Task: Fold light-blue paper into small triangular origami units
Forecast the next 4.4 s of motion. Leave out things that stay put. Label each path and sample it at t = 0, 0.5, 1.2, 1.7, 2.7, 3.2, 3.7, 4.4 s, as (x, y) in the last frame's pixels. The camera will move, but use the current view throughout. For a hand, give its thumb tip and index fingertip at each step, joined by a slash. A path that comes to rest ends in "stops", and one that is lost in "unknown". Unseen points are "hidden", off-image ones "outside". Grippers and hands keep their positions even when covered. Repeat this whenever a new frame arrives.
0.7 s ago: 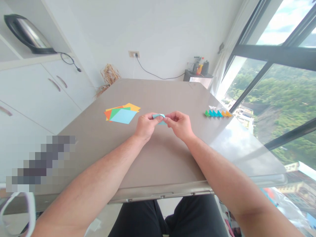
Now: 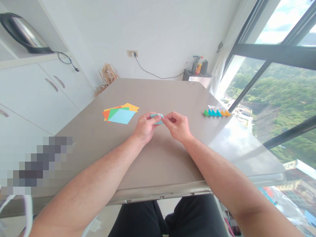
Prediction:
left hand: (162, 116)/(159, 117) (163, 116)/(159, 116) (163, 115)/(161, 116) (163, 116)/(160, 117) (165, 118)/(161, 113) stops
right hand: (162, 118)/(164, 123) (163, 119)/(166, 123) (162, 119)/(165, 123) (161, 119)/(165, 124) (165, 117)/(169, 120) (167, 118)/(169, 120) (167, 119)/(169, 121) (166, 120)/(166, 114)

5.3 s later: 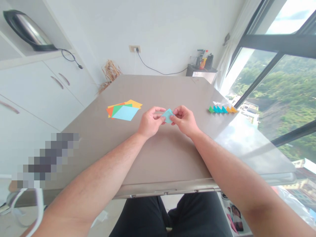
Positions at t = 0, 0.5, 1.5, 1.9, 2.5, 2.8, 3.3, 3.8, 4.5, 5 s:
left hand: (169, 116)/(165, 111) (168, 116)/(167, 113) (166, 115)/(166, 112) (165, 113)/(164, 111) (163, 114)/(163, 111) (161, 115)/(162, 113) (162, 116)/(161, 114) (164, 115)/(160, 113) (169, 117)/(166, 117) (168, 116)/(164, 117)
right hand: (168, 117)/(175, 115) (169, 118)/(171, 116) (172, 117)/(169, 115) (174, 118)/(169, 113) (174, 116)/(168, 112) (174, 117)/(169, 114) (174, 117)/(171, 116) (173, 120)/(170, 119) (166, 116)/(171, 118) (169, 116)/(173, 118)

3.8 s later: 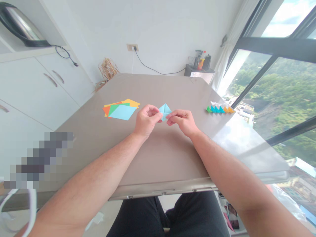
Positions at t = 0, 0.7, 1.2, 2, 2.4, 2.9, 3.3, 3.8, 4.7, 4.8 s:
left hand: (162, 114)/(158, 113) (167, 116)/(164, 117) (166, 115)/(162, 117) (165, 112)/(162, 115) (164, 112)/(161, 115) (167, 116)/(163, 119) (163, 113)/(162, 118) (162, 111)/(161, 114) stops
right hand: (171, 119)/(168, 119) (164, 116)/(169, 118) (167, 115)/(171, 118) (167, 115)/(171, 120) (167, 116)/(171, 121) (166, 117)/(170, 122) (166, 117)/(170, 121) (166, 114)/(166, 114) (169, 118)/(168, 118) (168, 117)/(167, 117)

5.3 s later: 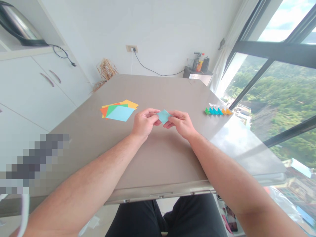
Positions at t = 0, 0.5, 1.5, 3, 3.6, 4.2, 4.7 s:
right hand: (169, 119)/(162, 116) (170, 120)/(165, 118) (164, 117)/(165, 118) (163, 117)/(165, 118) (164, 119)/(165, 120) stops

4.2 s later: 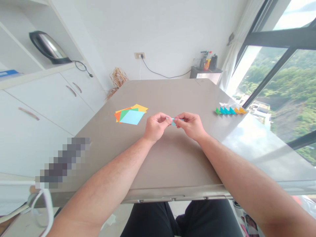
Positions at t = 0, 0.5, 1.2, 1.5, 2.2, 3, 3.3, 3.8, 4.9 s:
left hand: (173, 118)/(170, 120) (174, 118)/(170, 121) (173, 119)/(170, 121) (171, 118)/(168, 119) (174, 117)/(170, 111) (174, 119)/(174, 115) (173, 121)/(175, 116) (174, 121)/(173, 115) (173, 127)/(171, 129)
right hand: (174, 120)/(175, 122) (174, 120)/(176, 123) (173, 120)/(175, 124) (173, 120)/(175, 123) (173, 120)/(174, 125) (175, 122)/(173, 120) (177, 123)/(173, 120) (179, 121)/(176, 120) (176, 130)/(177, 131)

